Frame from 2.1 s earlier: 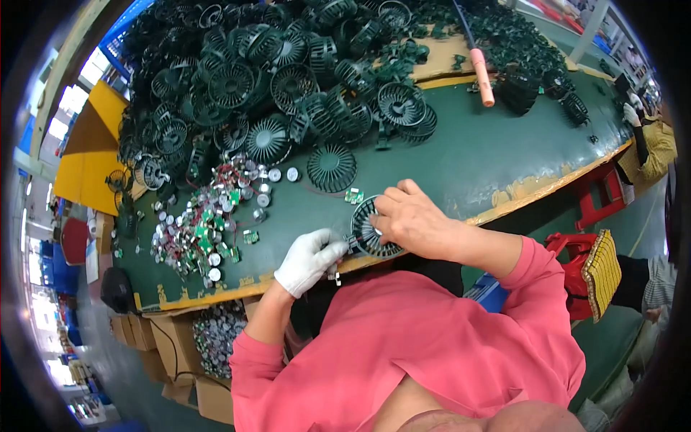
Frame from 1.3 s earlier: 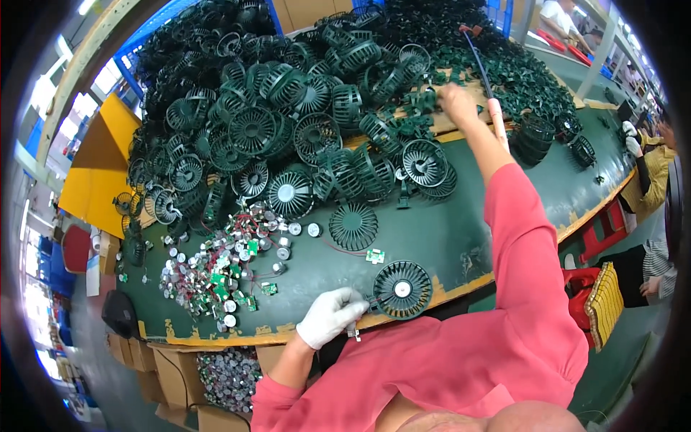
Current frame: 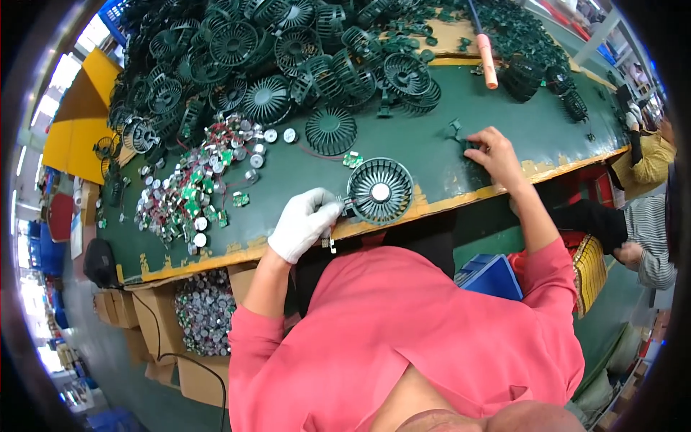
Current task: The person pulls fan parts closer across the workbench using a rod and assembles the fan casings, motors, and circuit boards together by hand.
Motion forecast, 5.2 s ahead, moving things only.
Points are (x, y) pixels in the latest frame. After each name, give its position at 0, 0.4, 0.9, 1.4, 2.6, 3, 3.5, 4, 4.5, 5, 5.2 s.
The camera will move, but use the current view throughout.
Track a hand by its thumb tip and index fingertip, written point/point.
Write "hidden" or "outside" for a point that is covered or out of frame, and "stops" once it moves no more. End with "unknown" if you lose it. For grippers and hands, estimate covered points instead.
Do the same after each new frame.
green fan casing: (406, 73) (406, 73) (406, 73) (406, 73) (406, 73) (406, 73) (406, 73) (399, 77) (403, 58) (382, 183) (378, 188)
small green plastic motor cover: (469, 146) (444, 143) (372, 197) (367, 195) (370, 196) (370, 196) (368, 195) (370, 196) (370, 196) hidden hidden
silver motor with wired circuit board: (289, 135) (289, 135) (289, 135) (289, 135) (289, 135) (289, 135) (289, 135) (284, 141) (199, 114) (291, 197) (309, 211)
left hand: (339, 205)/(337, 212) (338, 206)/(336, 213) (337, 205)/(337, 212) (337, 204)/(338, 211) (354, 199)/(336, 217) (353, 199)/(335, 219) (299, 179)/(298, 178) (294, 146)/(281, 140) (201, 110)/(205, 94) (287, 192)/(289, 164) (308, 211)/(307, 177)
right hand: (470, 151)/(471, 139) (448, 159)/(447, 137) (391, 205)/(379, 186) (388, 205)/(375, 187) (383, 205)/(383, 195) (383, 206)/(377, 191) (384, 201)/(373, 182) (407, 112)/(408, 98) (423, 70)/(417, 76) (399, 158)/(385, 156) (394, 171)/(379, 170)

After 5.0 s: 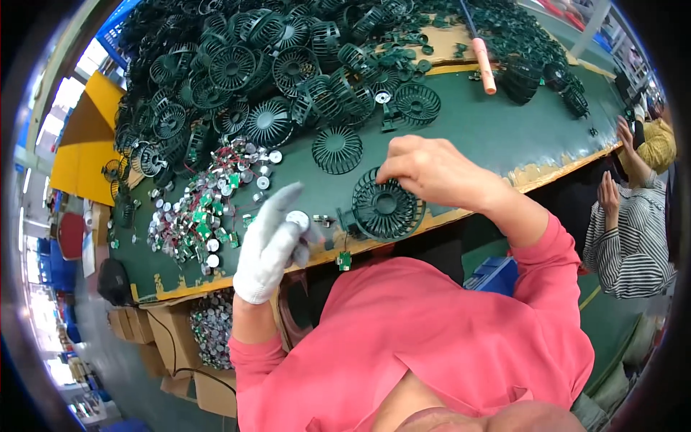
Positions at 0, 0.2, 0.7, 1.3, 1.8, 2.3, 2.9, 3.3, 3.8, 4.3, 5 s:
small green plastic motor cover: hidden hidden hidden hidden hidden hidden hidden (426, 69) (434, 89) (376, 208) (373, 210)
silver motor with wired circuit board: (297, 221) (315, 234) (354, 223) (378, 211) (379, 212) (380, 212) (383, 211) (386, 211) (384, 207) hidden hidden
left hand: (292, 216)/(294, 187) (314, 233)/(312, 198) (369, 244)/(343, 192) (360, 237)/(361, 215) (349, 236)/(348, 202) (335, 225)/(332, 211) (339, 225)/(336, 233) (340, 229)/(341, 236) (340, 223)/(341, 231) stops
right hand: (401, 175)/(387, 174) (397, 188)/(382, 188) (377, 229)/(361, 207) (387, 225)/(374, 204) (387, 224)/(377, 206) (386, 222)/(377, 203) (419, 118)/(411, 96) (430, 81)/(431, 72) (447, 101)/(445, 88) (389, 220)/(384, 198) (391, 222)/(379, 200)

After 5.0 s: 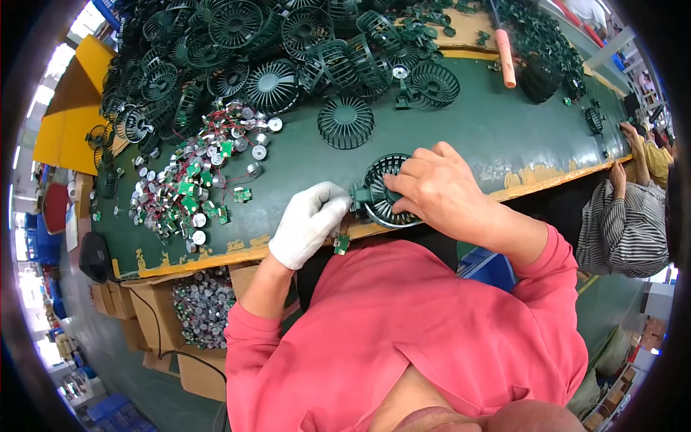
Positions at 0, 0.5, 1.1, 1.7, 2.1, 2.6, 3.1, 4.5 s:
green fan casing: hidden hidden hidden (425, 210) (478, 186) (593, 132) (617, 108) hidden
green fan casing: (395, 190) (395, 190) (393, 191) (403, 188) (475, 173) (601, 140) (622, 107) (622, 107)
small green plastic motor cover: (383, 192) (386, 192) (386, 193) (381, 185) (447, 170) hidden hidden hidden
left hand: (345, 200)/(346, 208) (354, 191)/(348, 210) (364, 194)/(344, 209) (345, 189)/(329, 183) (381, 200)/(358, 173) (379, 208)/(375, 187) (382, 208)/(379, 187) (271, 136)/(268, 121)
right hand: (401, 208)/(391, 182) (399, 207)/(396, 189) (397, 206)/(390, 185) (378, 238)/(422, 153) (434, 210)/(484, 146) (578, 141)/(607, 158) (580, 140)/(597, 147) (331, 168)/(334, 118)

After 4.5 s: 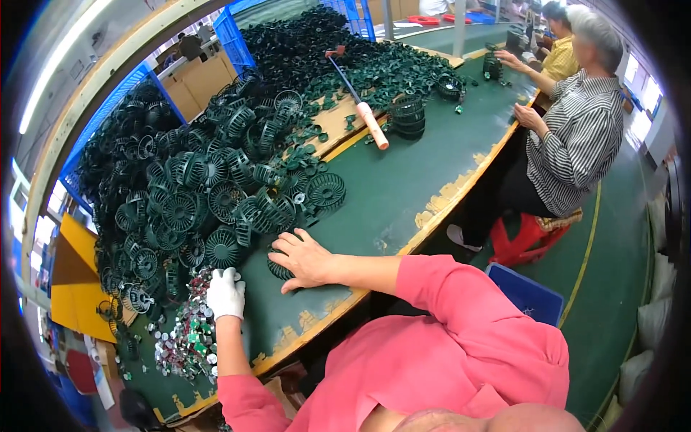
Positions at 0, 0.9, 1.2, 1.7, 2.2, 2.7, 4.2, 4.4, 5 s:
green fan casing: (283, 262) (314, 234) (326, 282) (327, 283) (327, 281) (329, 283) (336, 279) (336, 279) (338, 284)
silver motor with wired circuit board: hidden (169, 250) (121, 244) (176, 263) (124, 240) (181, 244) (312, 311) (330, 305) (346, 282)
left hand: (240, 284)/(233, 274) (158, 247)/(161, 232) (121, 254)/(108, 226) (169, 260)/(168, 254) (117, 243)/(115, 225) (170, 238)/(173, 228) (315, 313)/(303, 302) (334, 313)/(326, 294) (329, 309)/(323, 294)
right hand: (288, 291)/(272, 255) (325, 223)/(310, 224) (318, 263)/(309, 260) (316, 264)/(309, 263) (318, 263)/(311, 260) (317, 264)/(310, 262) (320, 317)/(309, 294) (331, 310)/(316, 295) (349, 291)/(340, 281)

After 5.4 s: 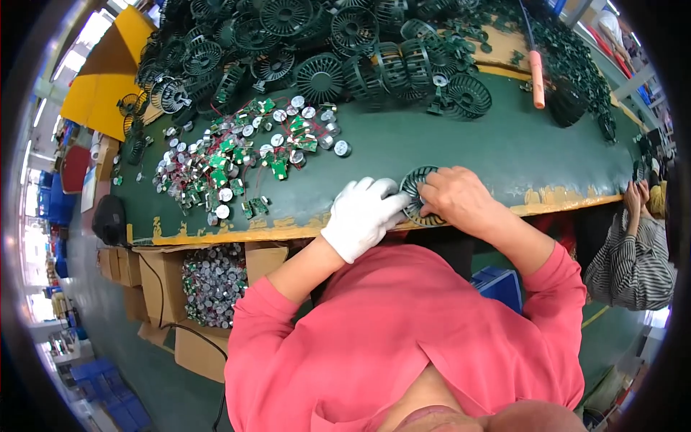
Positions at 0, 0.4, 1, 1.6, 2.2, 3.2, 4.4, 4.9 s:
green fan casing: (425, 195) (500, 150) (542, 132) stops
green fan casing: (416, 67) (416, 67) (404, 68) (432, 174) (474, 136) stops
silver motor with wired circuit board: (467, 174) (503, 155) (543, 131) stops
silver motor with wired circuit board: hidden hidden (263, 115) (305, 98) (361, 106) (335, 145) hidden (330, 148)
left hand: (398, 218)/(406, 199) (320, 168)/(302, 153) (254, 106)/(264, 105) (304, 88)/(300, 84) (363, 100)/(360, 97) (339, 137)/(340, 139) (352, 159)/(374, 151) (311, 127)/(322, 122)
right hand: (426, 209)/(433, 200) (497, 154)/(499, 140) (406, 73)/(417, 67) (443, 207)/(438, 194) (466, 155)/(458, 133) (358, 144)/(354, 142) (347, 206)/(371, 204) (417, 197)/(416, 180)

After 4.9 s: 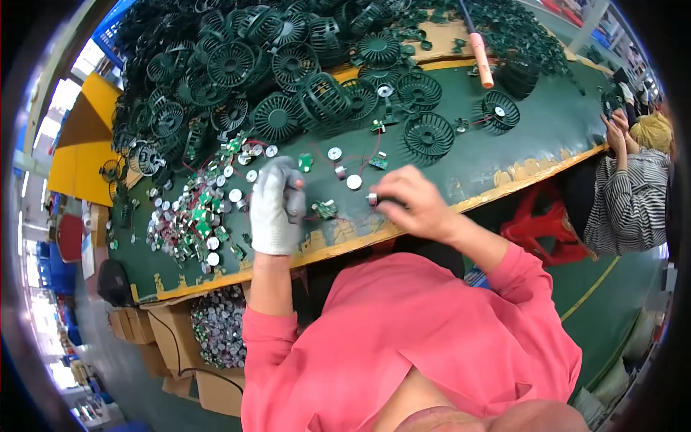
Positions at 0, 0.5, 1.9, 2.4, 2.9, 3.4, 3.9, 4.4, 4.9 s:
green fan casing: (429, 136) (441, 146) (398, 204) (394, 206) (472, 161) (504, 103) stops
green fan casing: (418, 92) (418, 92) (418, 92) (418, 92) (418, 92) (418, 92) (413, 94) (394, 197) (392, 199)
silver motor with wired circuit board: (294, 181) (385, 243) (400, 206) (437, 184) (467, 166) (489, 131) (508, 100) stops
silver motor with wired circuit board: hidden hidden (316, 170) (316, 170) (316, 170) (318, 175) (235, 167) (330, 204) (394, 203)
left hand: (272, 167)/(282, 159) (389, 243)/(384, 211) (385, 234)/(380, 207) (373, 234)/(377, 213) (308, 179)/(301, 164) (315, 180)/(308, 174) (236, 168)/(236, 163) (328, 210)/(324, 199) (379, 222)/(380, 209)
right hand: (384, 208)/(378, 193) (427, 169)/(429, 153) (402, 214)/(398, 198) (395, 220)/(400, 211) (466, 174)/(464, 157) (499, 113)/(497, 101) (414, 131)/(415, 113) (420, 219)/(408, 208) (403, 223)/(388, 187)

